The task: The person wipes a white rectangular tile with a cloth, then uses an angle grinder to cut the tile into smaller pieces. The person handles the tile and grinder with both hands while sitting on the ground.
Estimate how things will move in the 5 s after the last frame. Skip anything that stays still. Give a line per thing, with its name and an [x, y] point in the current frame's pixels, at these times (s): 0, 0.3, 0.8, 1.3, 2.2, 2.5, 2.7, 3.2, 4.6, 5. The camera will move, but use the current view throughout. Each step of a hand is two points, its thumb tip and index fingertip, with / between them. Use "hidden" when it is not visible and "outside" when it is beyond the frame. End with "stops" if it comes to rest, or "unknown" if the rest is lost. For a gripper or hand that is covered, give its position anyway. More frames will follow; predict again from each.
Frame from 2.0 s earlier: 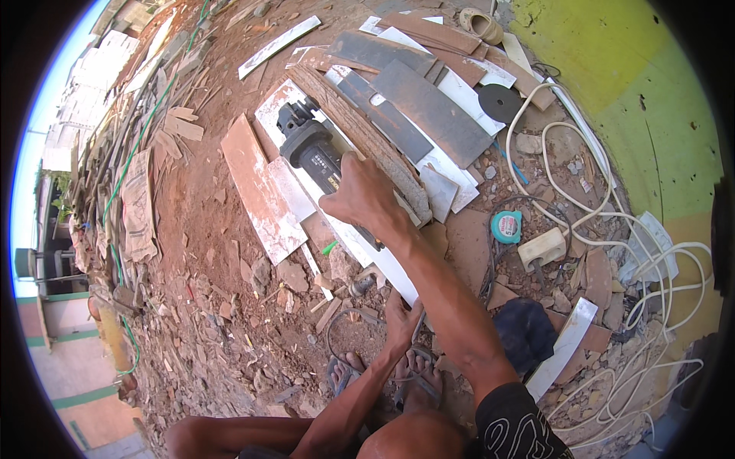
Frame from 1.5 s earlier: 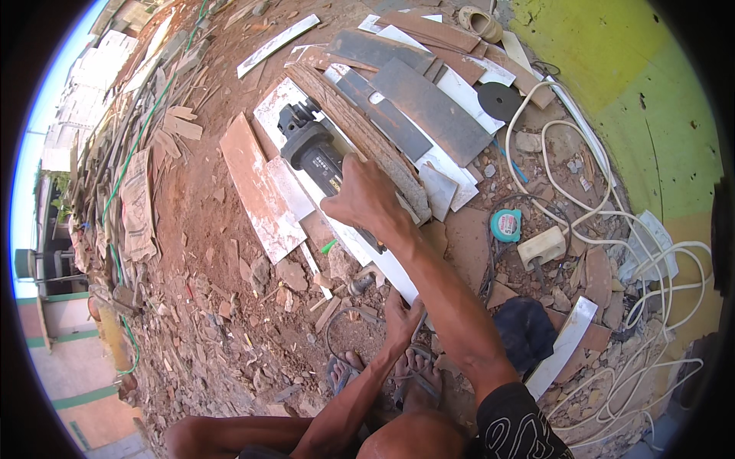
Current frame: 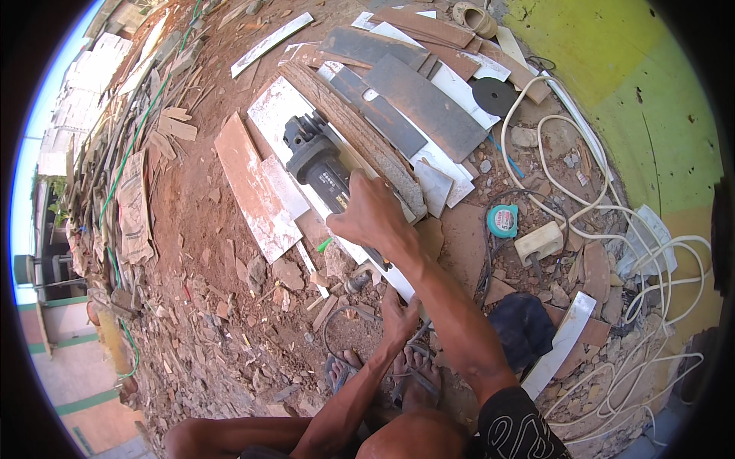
black angle grinder: [326, 177] [332, 182] [345, 195] [362, 214] [354, 202] [343, 192] [340, 185] [348, 200] [390, 249] [481, 219]
narrow white tile strip: [355, 239] [357, 239] [361, 236] [371, 234] [365, 225] [360, 225] [362, 225] [364, 228] [361, 229] [355, 237]
left hand: [418, 294]/[410, 279] [418, 293]/[410, 281] [420, 292]/[409, 280] [416, 297]/[407, 278] [422, 292]/[411, 278] [421, 291]/[411, 282] [420, 292]/[409, 278] [420, 294]/[410, 282] [419, 290]/[417, 279] [404, 292]/[395, 277]
right hand: [345, 216]/[354, 195] [349, 220]/[360, 200] [361, 233]/[374, 213] [371, 251]/[388, 227] [366, 241]/[382, 218] [356, 229]/[371, 210] [353, 222]/[368, 204] [361, 236]/[377, 215] [393, 287]/[413, 260] [462, 273]/[476, 241]

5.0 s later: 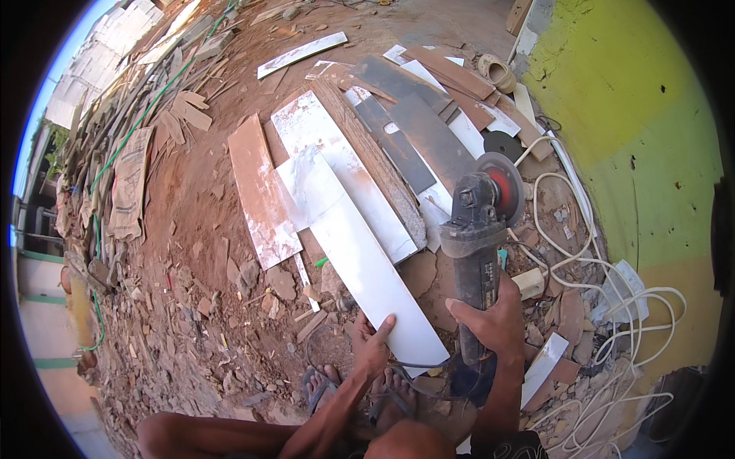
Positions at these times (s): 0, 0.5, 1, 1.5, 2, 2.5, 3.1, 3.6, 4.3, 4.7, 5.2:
black angle grinder: [477, 258] [520, 274] [522, 273] [534, 270] [613, 248] [491, 126] [443, 122] [469, 115] [501, 134] [484, 132] [492, 138]
narrow white tile strip: [357, 258] [242, 210] [261, 207] [224, 249] [230, 264] [227, 251] stops
wide white marbled tile: [348, 174] [348, 174] [348, 174] [348, 174] [348, 174] [348, 174] [319, 166] [314, 150] [314, 150] [319, 147] [331, 158]
left hand: [392, 316]/[385, 301] [249, 229]/[252, 225] [266, 222]/[268, 221] [218, 267]/[220, 269] [247, 289]/[235, 283] [377, 299]/[349, 218] [378, 293]/[339, 219] [374, 278]/[352, 205] [281, 102]/[268, 97] [353, 175]/[301, 165] [370, 161]/[307, 155]
right hand: [455, 303]/[469, 277] [499, 311]/[515, 288] [499, 304]/[518, 288] [503, 303]/[528, 284] [572, 282]/[579, 287] [458, 164]/[483, 161] [422, 156]/[439, 149] [451, 136]/[462, 135] [487, 157]/[496, 158] [466, 152]/[477, 153] [474, 158]/[483, 163]

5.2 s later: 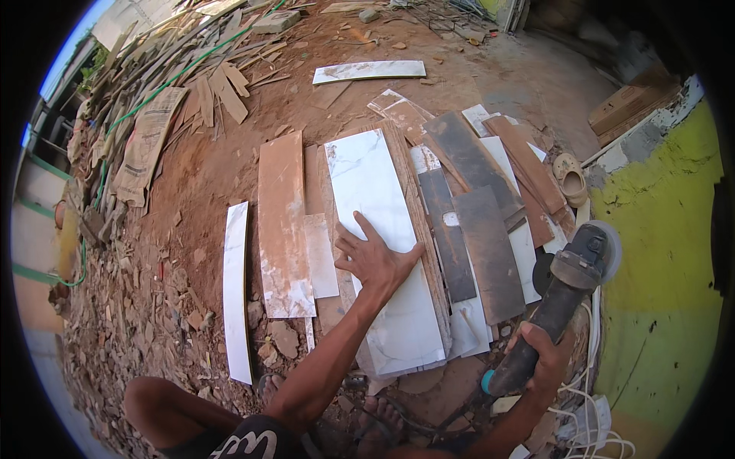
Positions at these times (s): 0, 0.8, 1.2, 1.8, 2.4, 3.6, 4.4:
black angle grinder: [558, 304] [558, 287] [516, 242] [468, 196] [488, 208] [387, 159] [385, 160]
wide white marbled tile: [385, 252] [425, 253] [417, 255] [418, 254] [420, 253] [417, 241] [417, 241]
left hand: [420, 250]/[352, 217] [458, 252]/[400, 215] [455, 257]/[397, 222] [410, 376]/[417, 311] [420, 374]/[418, 309] [405, 344]/[395, 245] [405, 340]/[395, 246]
right hand: [534, 323]/[537, 321] [528, 311]/[539, 298] [486, 273]/[496, 258] [444, 222]/[457, 213] [462, 233]/[470, 226] [378, 177]/[397, 171] [380, 177]/[394, 171]

